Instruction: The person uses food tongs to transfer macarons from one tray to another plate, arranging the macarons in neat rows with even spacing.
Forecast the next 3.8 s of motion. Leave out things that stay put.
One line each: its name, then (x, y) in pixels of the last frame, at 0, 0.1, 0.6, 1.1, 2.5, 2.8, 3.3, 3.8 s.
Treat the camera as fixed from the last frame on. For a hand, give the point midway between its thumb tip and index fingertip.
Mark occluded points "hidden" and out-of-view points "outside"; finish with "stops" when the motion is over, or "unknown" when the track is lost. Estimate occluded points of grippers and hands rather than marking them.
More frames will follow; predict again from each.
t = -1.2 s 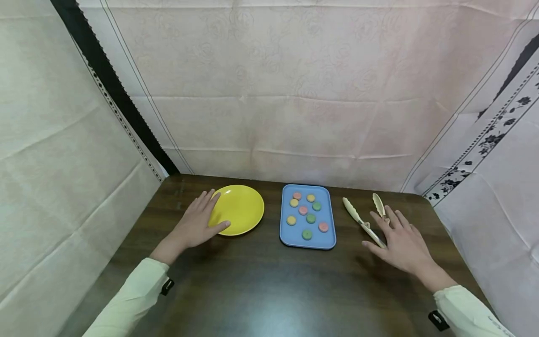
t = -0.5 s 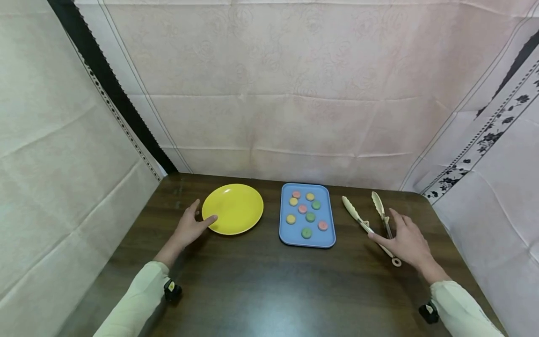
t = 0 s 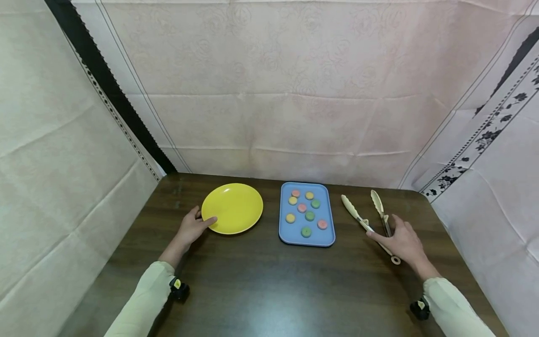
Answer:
cream-tipped food tongs: (376, 224) (376, 224) (375, 223) (376, 221) (369, 221) (361, 226) (356, 229) (353, 228)
right hand: (379, 223) (379, 224) (374, 231) (376, 229) (377, 228) (371, 232) (365, 234) (362, 232)

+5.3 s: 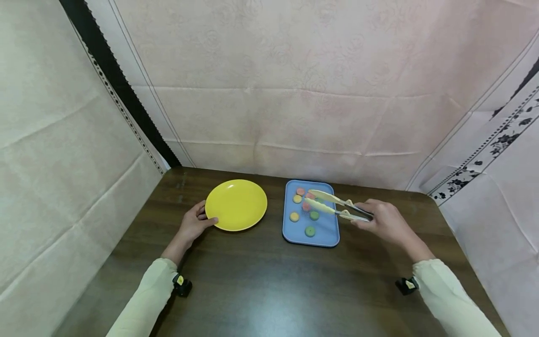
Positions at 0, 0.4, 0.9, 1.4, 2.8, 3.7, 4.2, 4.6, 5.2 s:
cream-tipped food tongs: (343, 208) (315, 196) (280, 188) (257, 191) (266, 187) (329, 207) (343, 230) (346, 236) (344, 237)
pink macaron: (311, 197) (285, 185) (254, 181) (234, 187) (225, 195) stops
right hand: (351, 214) (324, 200) (290, 194) (265, 195) (273, 192) (340, 215) (353, 236) (356, 240) (355, 241)

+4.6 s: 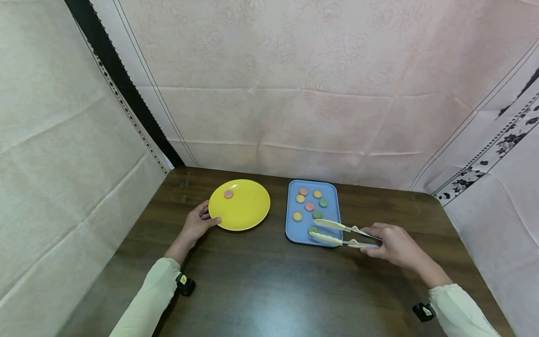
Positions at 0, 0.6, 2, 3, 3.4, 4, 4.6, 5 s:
cream-tipped food tongs: (349, 236) (348, 237) (300, 194) (265, 195) (262, 197) (276, 191) (321, 194) (350, 211)
green macaron: (312, 230) (313, 231) (272, 185) (243, 189) (239, 193) stops
right hand: (359, 240) (358, 241) (310, 200) (274, 200) (270, 202) (284, 197) (331, 200) (359, 220)

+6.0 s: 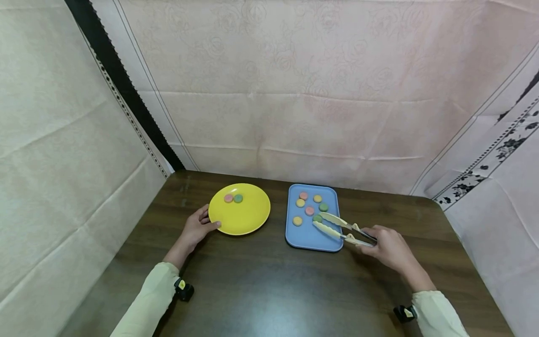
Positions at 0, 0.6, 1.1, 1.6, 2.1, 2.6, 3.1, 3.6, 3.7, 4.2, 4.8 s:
cream-tipped food tongs: (349, 231) (348, 231) (338, 213) (304, 201) (278, 198) (272, 200) (276, 197) (307, 199) (315, 203) (328, 225) (328, 230)
green macaron: (318, 218) (318, 218) (308, 200) (276, 190) (253, 192) (249, 196) stops
right hand: (357, 239) (356, 239) (347, 223) (313, 207) (287, 204) (281, 204) (285, 203) (317, 206) (325, 210) (338, 233) (336, 238)

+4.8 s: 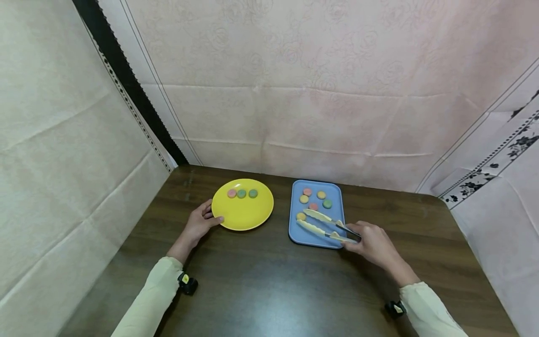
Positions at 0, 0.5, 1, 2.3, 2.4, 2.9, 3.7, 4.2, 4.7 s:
cream-tipped food tongs: (332, 227) (330, 228) (331, 224) (268, 198) (262, 199) (254, 205) (279, 200) (333, 203) (344, 215)
yellow macaron: (301, 216) (301, 217) (301, 213) (241, 192) (236, 194) (232, 200) stops
right hand: (341, 236) (339, 235) (340, 233) (278, 204) (273, 205) (264, 209) (288, 207) (343, 211) (353, 224)

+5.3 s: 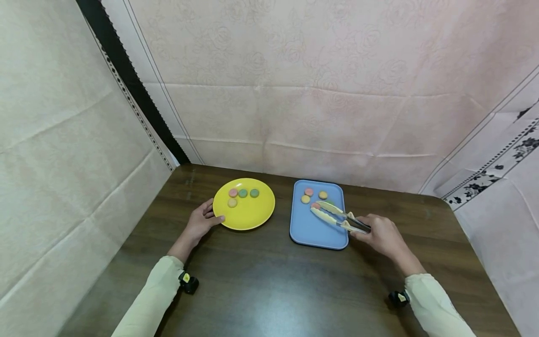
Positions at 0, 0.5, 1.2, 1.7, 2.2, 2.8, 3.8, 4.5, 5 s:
cream-tipped food tongs: (344, 218) (337, 210) (290, 199) (270, 204) (268, 207) (278, 203) (351, 208) (357, 212) (356, 213)
pink macaron: (316, 206) (307, 198) (262, 190) (245, 197) (244, 201) stops
right hand: (352, 227) (345, 221) (299, 206) (279, 209) (277, 212) (287, 210) (360, 216) (366, 221) (364, 221)

